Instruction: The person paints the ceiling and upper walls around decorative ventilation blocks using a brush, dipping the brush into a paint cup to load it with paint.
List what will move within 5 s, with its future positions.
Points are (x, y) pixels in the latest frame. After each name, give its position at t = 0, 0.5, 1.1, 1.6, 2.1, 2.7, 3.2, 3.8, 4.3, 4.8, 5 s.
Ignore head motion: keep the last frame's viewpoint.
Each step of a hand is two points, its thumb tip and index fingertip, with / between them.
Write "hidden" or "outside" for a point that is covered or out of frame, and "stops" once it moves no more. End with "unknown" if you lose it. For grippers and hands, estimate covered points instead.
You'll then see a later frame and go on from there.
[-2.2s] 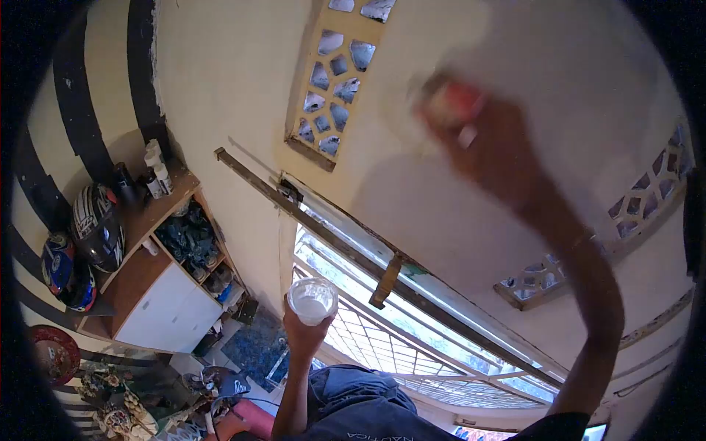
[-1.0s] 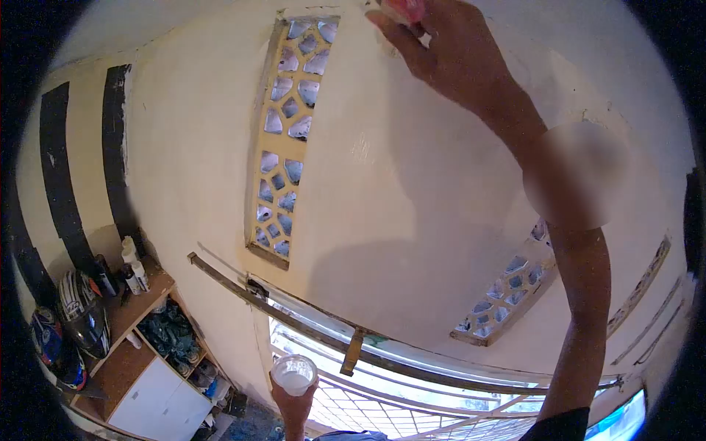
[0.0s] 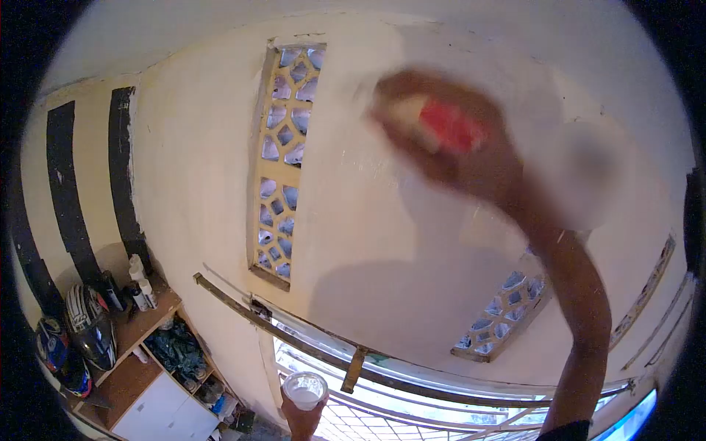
paintbrush with red-tipped handle: (410, 111) (374, 121) (297, 228) (335, 177) (384, 116) (368, 296) (351, 290) (332, 282) (317, 267) (301, 251) (326, 127)
white plastic paint cup: (304, 390) (314, 388) (306, 394) (307, 392) (310, 390) (308, 399) (298, 404) (312, 410) (301, 409) (293, 412) (296, 413)
left hand: (328, 396)/(296, 380) (338, 395)/(303, 377) (328, 400)/(295, 382) (331, 399)/(296, 381) (335, 397)/(303, 380) (333, 408)/(302, 390) (322, 410)/(291, 397) (336, 418)/(305, 400) (326, 416)/(294, 399) (317, 416)/(287, 404) (317, 417)/(288, 404)
right hand: (383, 134)/(379, 101) (365, 137)/(385, 134) (292, 244)/(296, 227) (317, 34)/(321, 28) (376, 105)/(383, 101) (366, 312)/(372, 302) (524, 105)/(534, 98) (327, 299)/(333, 289) (364, 77)/(354, 67) (298, 264)/(305, 254) (320, 139)/(339, 130)

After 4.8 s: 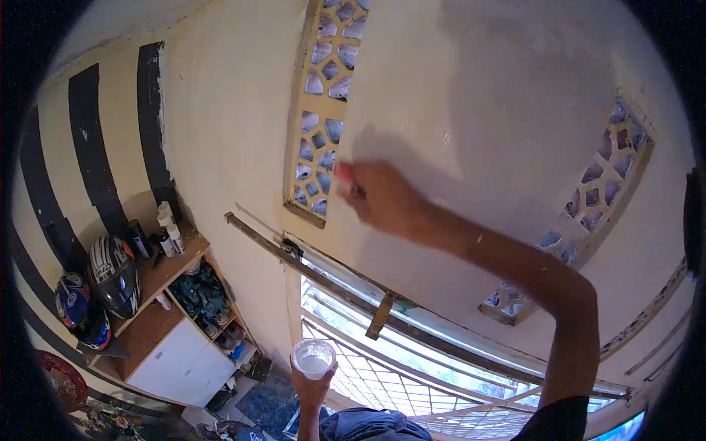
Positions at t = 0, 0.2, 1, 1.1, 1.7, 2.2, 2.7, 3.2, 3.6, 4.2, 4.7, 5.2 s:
paintbrush with red-tipped handle: (343, 180) (379, 52) (382, 355) (399, 356) (426, 375) (443, 384) (442, 387) (429, 391) (422, 389) (427, 384) (433, 378) (503, 302)
white plastic paint cup: (313, 358) (316, 359) (332, 385) (346, 391) (370, 395) (393, 399) (397, 395) (399, 396) (394, 393) (403, 386) (405, 382) (447, 316)
left hand: (336, 364)/(308, 349) (337, 365)/(308, 350) (357, 388)/(327, 378) (373, 392)/(343, 380) (395, 395)/(371, 380) (411, 399)/(390, 382) (414, 400)/(393, 380) (413, 398)/(399, 382) (409, 392)/(388, 379) (415, 390)/(394, 369) (411, 390)/(394, 367) (463, 336)/(441, 294)
right hand: (339, 193)/(346, 183) (373, 63)/(392, 58) (385, 358)/(386, 348) (403, 354)/(402, 348) (431, 377)/(437, 372) (448, 386)/(452, 379) (442, 385)/(439, 384) (425, 393)/(425, 389) (422, 394)/(418, 388) (421, 388)/(425, 378) (427, 381)/(432, 374) (498, 316)/(501, 297)

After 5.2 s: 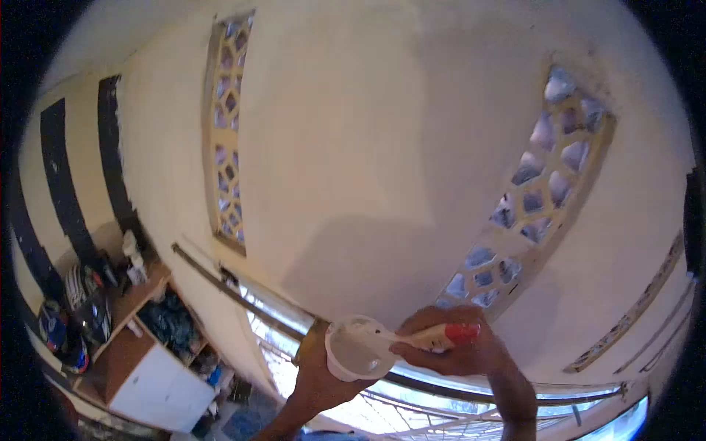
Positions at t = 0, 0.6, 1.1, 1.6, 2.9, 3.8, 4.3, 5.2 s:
paintbrush with red-tipped handle: (406, 341) (482, 103) outside (445, 83) (557, 110) (507, 115) (457, 200) (372, 202)
white plastic paint cup: (359, 348) (378, 225) (353, 234) (275, 298) (273, 326) (278, 333) (276, 337) (236, 334)
left hand: (380, 370)/(352, 325) (422, 257)/(386, 197) (402, 255)/(368, 211) (297, 329)/(287, 277) (292, 353)/(274, 300) (298, 357)/(284, 317) (295, 358)/(280, 322) (246, 349)/(231, 323)
right hand: (397, 357)/(404, 334) (474, 119)/(493, 97) outside (434, 98)/(454, 83) (556, 110)/(568, 106) (490, 135)/(506, 115) (432, 225)/(447, 201) (363, 210)/(383, 202)

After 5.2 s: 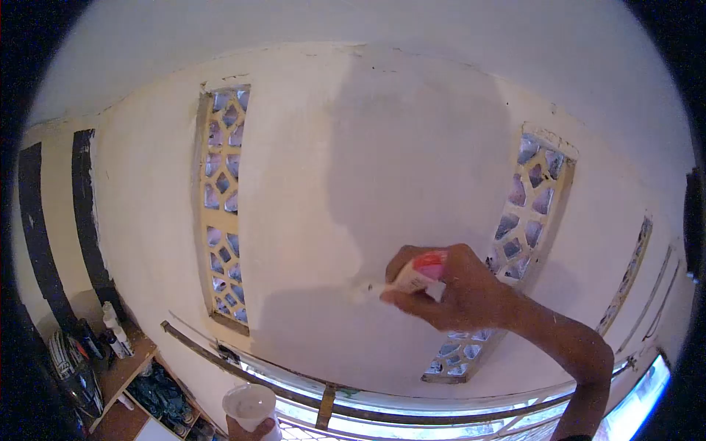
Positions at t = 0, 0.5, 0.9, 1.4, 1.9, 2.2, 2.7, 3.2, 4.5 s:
paintbrush with red-tipped handle: (397, 284) (443, 72) (404, 250) (446, 90) (425, 252) (542, 143) (360, 329) (441, 164) (413, 413)
white plastic paint cup: (249, 408) (245, 414) (248, 417) (249, 416) (246, 413) (239, 412) (243, 422) (243, 423) (244, 431)
left hand: (264, 420)/(241, 398) (272, 425)/(245, 401) (270, 427)/(245, 407) (273, 428)/(247, 411) (270, 425)/(238, 409) (257, 426)/(234, 406) (262, 436)/(234, 414) (264, 434)/(239, 415) outside/(240, 419)
right hand: (392, 293)/(405, 282) (435, 82)/(438, 48) (406, 283)/(399, 274) (435, 96)/(444, 80) (419, 262)/(432, 255) (520, 159)/(528, 137) (358, 342)/(358, 324) (409, 190)/(410, 156) (414, 422)/(403, 404)

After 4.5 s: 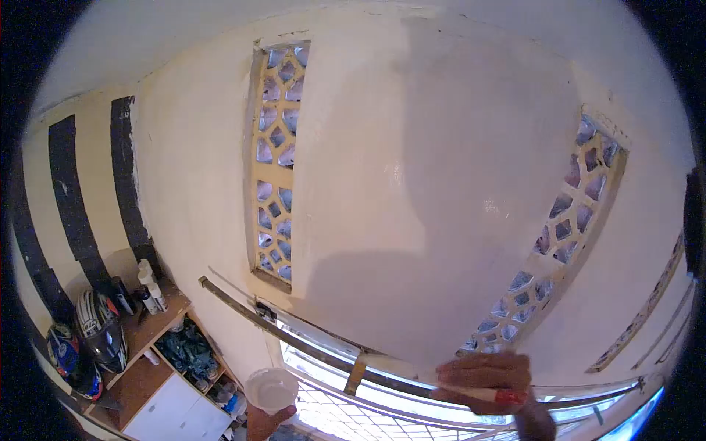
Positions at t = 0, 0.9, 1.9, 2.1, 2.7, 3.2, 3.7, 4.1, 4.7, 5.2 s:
paintbrush with red-tipped handle: (452, 386) (440, 413) (476, 427) (473, 430) (464, 434) (460, 426) (454, 425) (465, 406) (439, 398) (431, 344)
white plastic paint cup: (271, 391) (377, 432) outside outside outside (435, 434) (424, 433) (427, 413) (406, 405) (384, 353)
left hand: (292, 408)/(269, 379) outside/(386, 417) outside/(421, 426) outside/(427, 427) outside/(426, 430) outside/(422, 425) (438, 438)/(411, 421) (440, 426)/(416, 396) (414, 417)/(392, 388) (411, 370)/(375, 335)
right hand: (451, 396)/(445, 375) (450, 414)/(451, 406) (483, 426)/(487, 413) (474, 434)/(480, 419) (463, 440)/(465, 429) (458, 429)/(464, 419) (451, 422)/(457, 421) (468, 404)/(474, 401) (427, 398)/(438, 396) (427, 356)/(434, 341)

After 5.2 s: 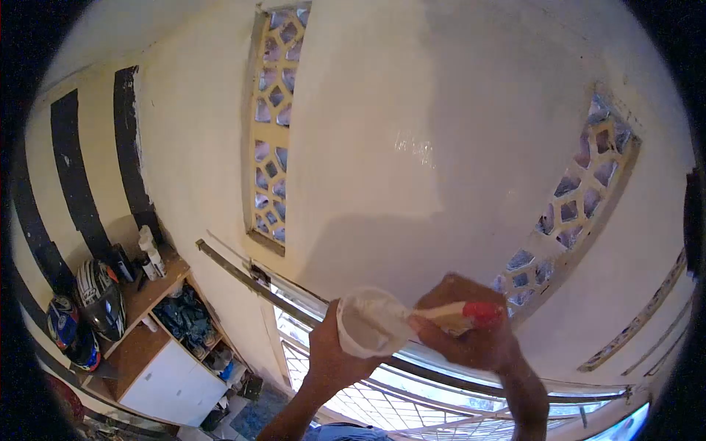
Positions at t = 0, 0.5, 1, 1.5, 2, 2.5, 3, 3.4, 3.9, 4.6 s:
paintbrush with red-tipped handle: (417, 316) (394, 105) outside (355, 57) (341, 66) outside (339, 204) outside (309, 179) (334, 153)
white plastic paint cup: (371, 323) (343, 208) (330, 234) (279, 276) (267, 297) (278, 304) (270, 315) (271, 315) (266, 312) (268, 310)
left hand: (397, 343)/(363, 303) (379, 237)/(331, 191) (363, 261)/(325, 215) (315, 301)/(286, 263) (300, 320)/(268, 283) (311, 324)/(278, 289) (302, 333)/(270, 301) (303, 332)/(275, 304) (292, 330)/(266, 302) (296, 327)/(270, 300)
right hand: (412, 329)/(421, 313) (385, 114)/(398, 95) outside (338, 65)/(367, 50) (320, 93)/(348, 73) outside (331, 210)/(335, 196) outside (301, 182)/(312, 181) (344, 162)/(311, 137)

